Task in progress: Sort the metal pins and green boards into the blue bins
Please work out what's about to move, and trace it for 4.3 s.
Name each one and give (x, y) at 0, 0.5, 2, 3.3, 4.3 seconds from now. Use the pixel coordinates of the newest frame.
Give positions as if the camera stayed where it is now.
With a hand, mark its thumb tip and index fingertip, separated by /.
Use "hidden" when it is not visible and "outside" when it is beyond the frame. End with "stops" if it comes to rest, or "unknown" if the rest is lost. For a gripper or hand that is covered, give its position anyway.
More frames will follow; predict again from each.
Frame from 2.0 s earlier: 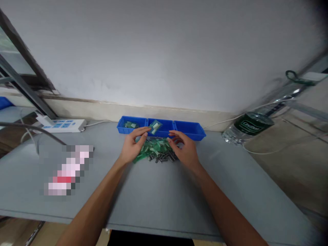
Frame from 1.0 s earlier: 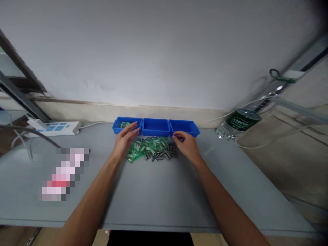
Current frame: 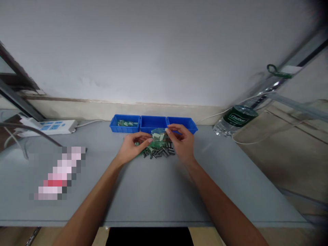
green circuit board: hidden hidden (155, 140) (135, 123) hidden
left hand: (152, 140)/(152, 139) (149, 140)/(147, 147) (151, 146)/(153, 144) (139, 124)/(142, 128) (151, 136)/(149, 135)
right hand: (167, 128)/(168, 127) (163, 131)/(164, 128) (166, 139)/(160, 132) (165, 130)/(163, 132) (160, 133)/(163, 128)

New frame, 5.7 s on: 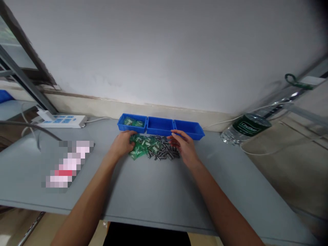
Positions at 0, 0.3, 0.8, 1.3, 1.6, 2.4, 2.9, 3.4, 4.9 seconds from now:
green circuit board: (134, 139) (134, 134) (157, 139) (138, 123) (139, 124) hidden hidden hidden hidden
green circuit board: hidden hidden hidden hidden hidden (137, 139) (154, 136) (139, 122) (138, 122)
left hand: (131, 142)/(138, 134) (136, 131)/(138, 129) (156, 139)/(155, 134) (137, 121)/(141, 120) (135, 127)/(142, 126) (136, 137)/(142, 136) (151, 139)/(154, 135) (136, 121)/(138, 120) (157, 139)/(155, 136)
right hand: (171, 133)/(171, 131) (170, 133)/(170, 133) (158, 144)/(158, 142) (163, 137)/(161, 139) (164, 136)/(161, 138) (164, 136)/(163, 138) (157, 142)/(156, 140) (163, 136)/(162, 136) (161, 139)/(161, 142)

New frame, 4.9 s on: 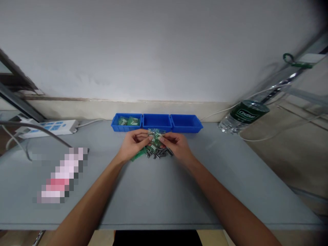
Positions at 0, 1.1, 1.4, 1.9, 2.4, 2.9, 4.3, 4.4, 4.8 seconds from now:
green circuit board: (155, 137) (121, 122) (122, 121) (122, 121) (122, 121) hidden hidden hidden hidden
green circuit board: hidden (153, 144) (154, 142) (155, 135) (144, 129) (123, 121) hidden hidden hidden
left hand: (154, 138)/(152, 134) (123, 130)/(128, 125) (139, 138)/(144, 137) (152, 140)/(151, 142) (141, 130)/(140, 126) (120, 131)/(127, 123) (149, 141)/(146, 128) (151, 140)/(148, 129) (150, 138)/(149, 130)
right hand: (158, 138)/(158, 140) (159, 138)/(159, 136) (153, 146)/(154, 136) (159, 138)/(160, 132) (159, 136)/(161, 130) (160, 135)/(160, 132) (154, 143)/(153, 139) (153, 145)/(152, 143) (154, 141)/(156, 144)

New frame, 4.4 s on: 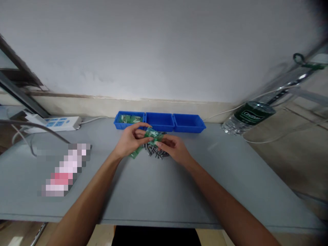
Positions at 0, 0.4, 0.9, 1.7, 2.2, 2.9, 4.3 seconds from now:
green circuit board: (154, 135) (155, 135) (125, 119) (124, 118) (124, 118) hidden hidden
green circuit board: (136, 152) (136, 152) (136, 152) (133, 150) (147, 138) (138, 122) (124, 119)
left hand: (154, 139)/(151, 128) (153, 137)/(152, 128) (121, 126)/(127, 123) (135, 149)/(140, 137) (150, 136)/(146, 133) (137, 123)/(136, 120) (135, 128)/(131, 123)
right hand: (155, 143)/(154, 142) (157, 140)/(158, 143) (159, 136)/(157, 138) (159, 136)/(157, 138) (156, 143)/(153, 140) (158, 138)/(157, 137) (158, 137)/(157, 139)

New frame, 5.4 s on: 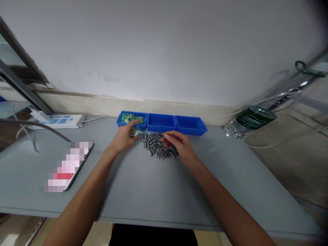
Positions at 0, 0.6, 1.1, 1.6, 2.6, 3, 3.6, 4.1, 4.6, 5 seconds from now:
green circuit board: (135, 133) (156, 137) (154, 130) (129, 118) stops
left hand: (139, 137)/(142, 122) (157, 144)/(151, 132) (151, 132)/(148, 128) (125, 120)/(129, 118) unknown
right hand: (165, 135)/(162, 136) (161, 141)/(162, 139) (162, 138)/(163, 137) (162, 138)/(162, 138) (164, 136)/(163, 137) (164, 136)/(164, 138) (160, 140)/(160, 134) (162, 135)/(160, 133) (168, 129)/(162, 125) (169, 133)/(162, 132)

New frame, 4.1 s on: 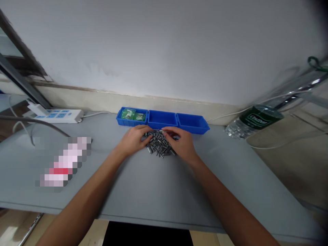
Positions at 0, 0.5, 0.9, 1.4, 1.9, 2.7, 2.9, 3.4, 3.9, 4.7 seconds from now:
left hand: (152, 136)/(154, 133) (141, 135)/(146, 134) (141, 134)/(145, 133) (151, 134)/(150, 130) (150, 136)/(155, 133) (141, 138)/(148, 135) (141, 135)/(149, 134) (155, 135)/(152, 128) (141, 136)/(148, 132) (140, 137)/(147, 133)
right hand: (163, 132)/(160, 130) (168, 126)/(163, 122) (170, 130)/(163, 129) (162, 135)/(158, 130) (164, 128)/(161, 122) (165, 131)/(161, 128) (165, 131)/(161, 128) (157, 135)/(156, 131) (168, 129)/(165, 120) (165, 130)/(163, 126)

